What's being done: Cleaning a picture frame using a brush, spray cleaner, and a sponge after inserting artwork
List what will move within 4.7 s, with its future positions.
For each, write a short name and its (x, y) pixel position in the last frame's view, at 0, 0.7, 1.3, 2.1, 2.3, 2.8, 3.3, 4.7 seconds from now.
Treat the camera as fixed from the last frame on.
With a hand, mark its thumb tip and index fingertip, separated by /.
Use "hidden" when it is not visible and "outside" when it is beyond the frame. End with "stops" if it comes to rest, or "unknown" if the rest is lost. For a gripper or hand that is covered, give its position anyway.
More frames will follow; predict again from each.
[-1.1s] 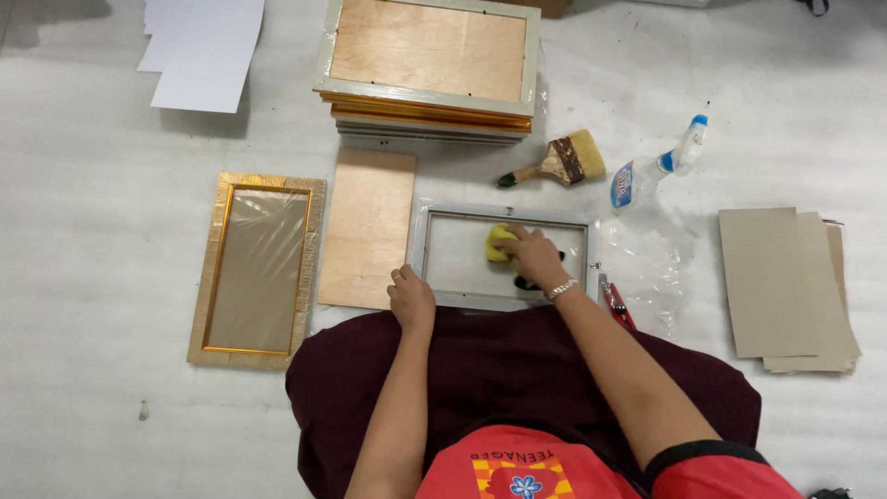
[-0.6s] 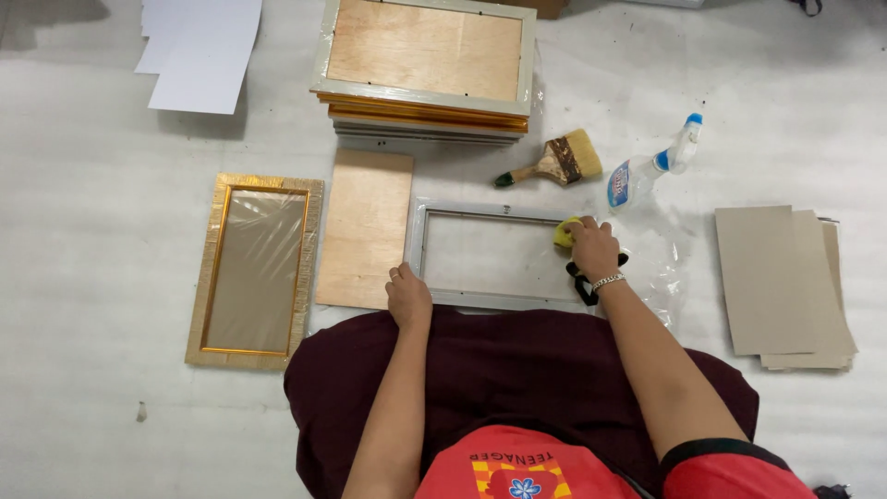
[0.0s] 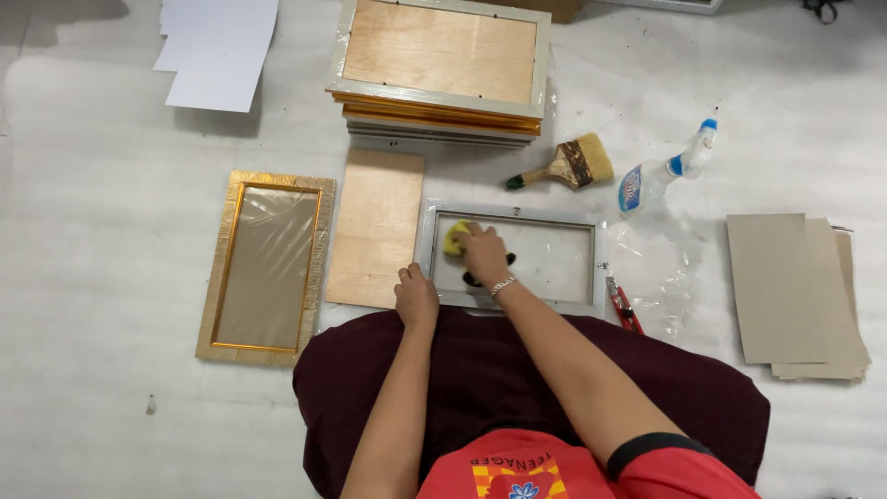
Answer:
yellow cleaning cloth with black trim: (463, 244) (566, 238) (523, 243) (562, 262) (486, 269) (554, 274) (609, 272) (571, 253)
left hand: (427, 283)/(415, 268) (424, 282)/(413, 267) (425, 284)/(415, 268) (441, 312)/(436, 312) (432, 324)/(417, 322) (473, 324)/(463, 311) (494, 330)/(490, 326) (458, 310)/(424, 259)
right hand: (466, 245)/(453, 237) (571, 238)/(559, 227) (521, 254)/(518, 236) (558, 262)/(555, 260) (481, 264)/(477, 261) (552, 276)/(551, 277) (557, 313)/(549, 304) (567, 256)/(563, 242)

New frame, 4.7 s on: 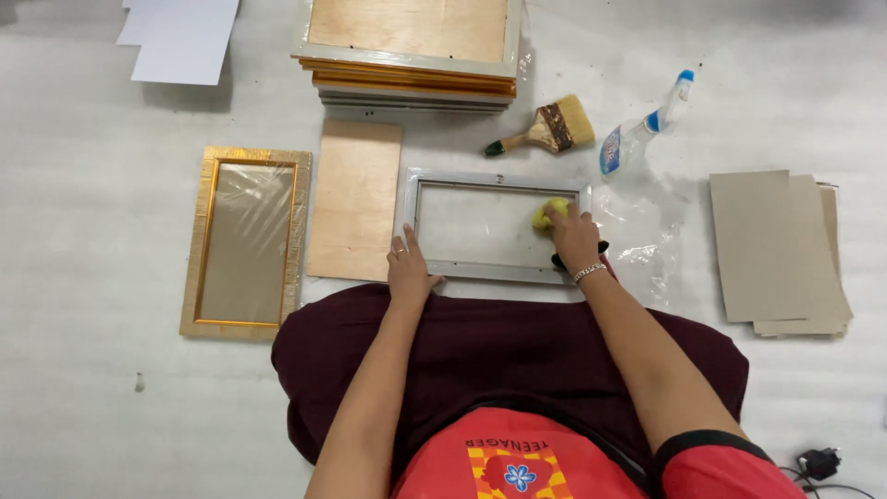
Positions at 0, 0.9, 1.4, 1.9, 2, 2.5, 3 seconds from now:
yellow cleaning cloth with black trim: (556, 220) (454, 242) (579, 249) (439, 228) (455, 224) (528, 226) (542, 234)
left hand: (441, 280)/(405, 229) (431, 277)/(402, 230) (444, 276)/(403, 230) (435, 259)/(403, 233) (405, 243)/(394, 236) (463, 264)/(464, 260) (470, 215)/(471, 206)
right hand: (552, 223)/(548, 210) (424, 242)/(424, 238) (577, 252)/(572, 246) (430, 228)/(425, 224) (451, 229)/(444, 218) (511, 237)/(518, 224) (393, 308)/(392, 293)

